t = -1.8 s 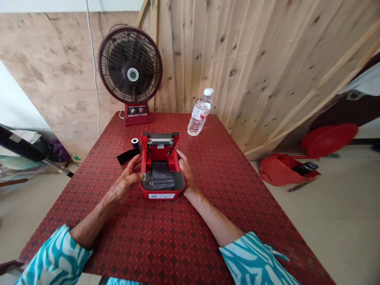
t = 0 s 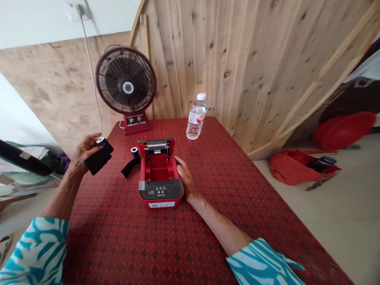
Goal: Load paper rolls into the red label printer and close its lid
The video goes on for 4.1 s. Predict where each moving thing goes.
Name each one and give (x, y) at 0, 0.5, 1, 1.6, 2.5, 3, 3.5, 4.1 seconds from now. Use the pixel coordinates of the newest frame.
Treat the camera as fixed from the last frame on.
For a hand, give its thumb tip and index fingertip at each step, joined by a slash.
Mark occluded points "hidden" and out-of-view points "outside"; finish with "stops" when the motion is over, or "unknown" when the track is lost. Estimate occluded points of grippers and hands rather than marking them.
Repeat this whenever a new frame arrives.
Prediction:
black paper roll with white core: (103, 148) (124, 160) stops
black paper roll with white core: (135, 154) (135, 154) (130, 149) (160, 169) (159, 173) stops
left hand: (106, 147)/(102, 138) (126, 153)/(127, 148) (131, 150)/(127, 146) (163, 174)/(163, 167) (156, 187)/(158, 182) (154, 200)/(159, 196) (154, 209)/(158, 196) (149, 197)/(149, 178)
right hand: (178, 165)/(173, 157) (178, 166)/(173, 157) (177, 165)/(172, 156) (178, 164)/(172, 156) (177, 164)/(172, 156) (177, 165)/(173, 156) (180, 138)/(168, 140) (175, 166)/(172, 158)

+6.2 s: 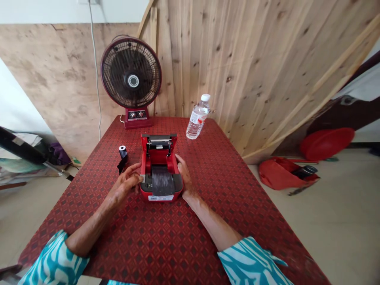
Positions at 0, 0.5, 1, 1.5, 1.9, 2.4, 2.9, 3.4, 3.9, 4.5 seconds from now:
black paper roll with white core: (123, 153) (123, 153) (123, 153) (123, 153) (123, 153) (123, 153) (120, 151) (141, 168) (151, 167) (160, 165)
black paper roll with white core: (159, 169) (160, 165) (162, 161) (135, 141) (138, 146) stops
left hand: (143, 176)/(142, 164) (159, 166)/(162, 166) (157, 164)/(165, 150) (135, 142)/(134, 135) (139, 147)/(137, 141) (119, 152)/(119, 143) (124, 154)/(120, 150) (143, 176)/(142, 166) unknown

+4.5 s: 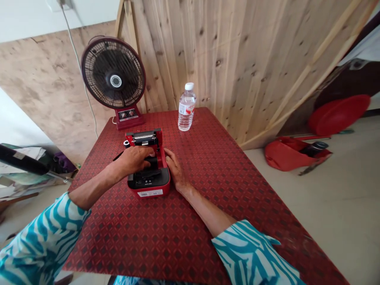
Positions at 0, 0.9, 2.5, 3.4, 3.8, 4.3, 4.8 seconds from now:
left hand: (146, 163)/(152, 157) (143, 173)/(147, 173) (128, 163)/(128, 156) (133, 174)/(134, 158) (132, 174)/(134, 157) (133, 175)/(135, 157) (137, 166)/(141, 156)

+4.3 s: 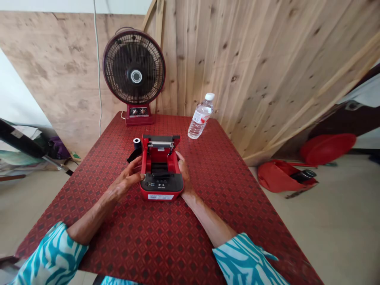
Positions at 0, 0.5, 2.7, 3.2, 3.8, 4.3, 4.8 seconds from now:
black paper roll with white core: (160, 168) (160, 168) (125, 149) stops
black paper roll with white core: (137, 145) (137, 145) (137, 145) (138, 144) (156, 157) (159, 164) (163, 167)
left hand: (144, 174)/(146, 156) (150, 166)/(154, 157) (126, 144)/(124, 141) (138, 144)/(138, 141) (156, 163)/(157, 155) (161, 166)/(162, 161) (163, 168)/(166, 165)

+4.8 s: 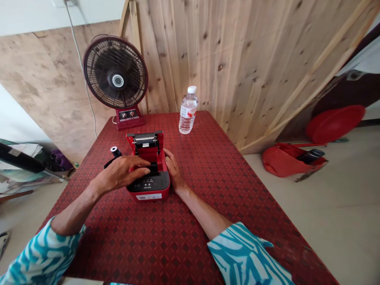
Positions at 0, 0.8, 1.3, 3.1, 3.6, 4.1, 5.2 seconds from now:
black paper roll with white core: (150, 168) (148, 167) (148, 167) (148, 167) (148, 167) (150, 166) (118, 140)
left hand: (149, 169)/(153, 165) (146, 184)/(152, 182) (147, 193)/(152, 185) (132, 177)/(134, 166) (132, 178)/(134, 164) (151, 164)/(157, 165) (119, 139)/(119, 131)
right hand: (166, 157)/(161, 149) (168, 153)/(164, 145) (165, 142)/(155, 147) (168, 160)/(165, 152) (162, 159)/(159, 152) (167, 159)/(163, 151) unknown

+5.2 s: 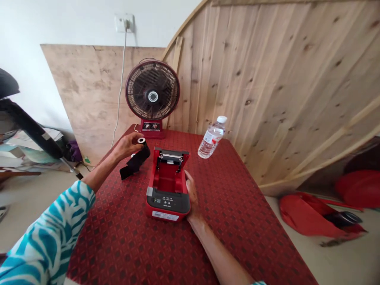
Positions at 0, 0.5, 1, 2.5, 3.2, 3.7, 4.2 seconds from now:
black paper roll with white core: (133, 162) (133, 162) (134, 162) (170, 184) (168, 183) (168, 183) hidden
black paper roll with white core: (142, 147) (146, 159) stops
left hand: (142, 147)/(144, 139) (145, 153)/(145, 146) (137, 162)/(136, 157) (164, 194)/(167, 189) (163, 208)/(168, 204) (161, 212)/(167, 205) (151, 189)/(157, 183)

